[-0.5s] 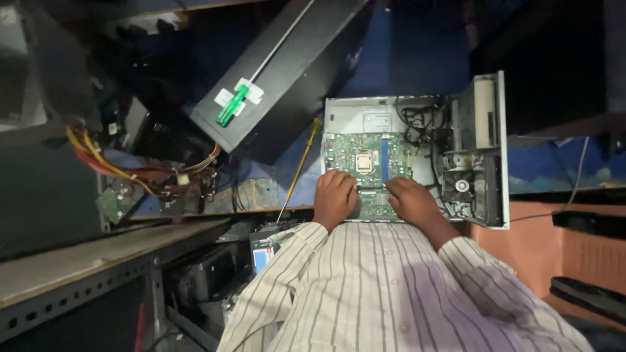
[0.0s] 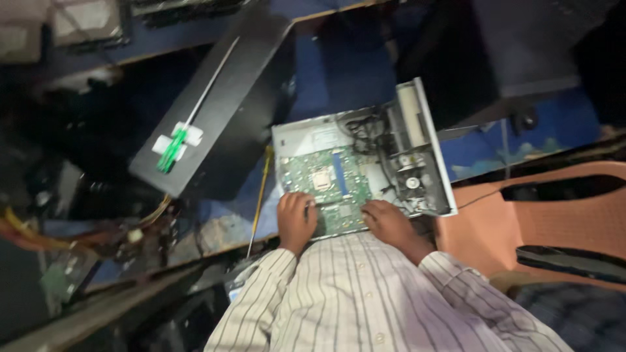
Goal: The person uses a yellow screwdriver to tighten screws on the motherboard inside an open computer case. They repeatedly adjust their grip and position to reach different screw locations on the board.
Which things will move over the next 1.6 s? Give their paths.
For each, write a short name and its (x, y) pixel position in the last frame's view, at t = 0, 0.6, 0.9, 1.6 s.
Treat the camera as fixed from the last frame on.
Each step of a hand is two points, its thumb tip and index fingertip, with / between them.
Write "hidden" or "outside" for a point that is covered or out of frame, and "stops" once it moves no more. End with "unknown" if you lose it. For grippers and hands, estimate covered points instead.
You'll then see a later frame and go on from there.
right hand: (361, 216)/(360, 207) (362, 221)/(366, 209) (369, 216)/(371, 207) (369, 207)/(375, 205)

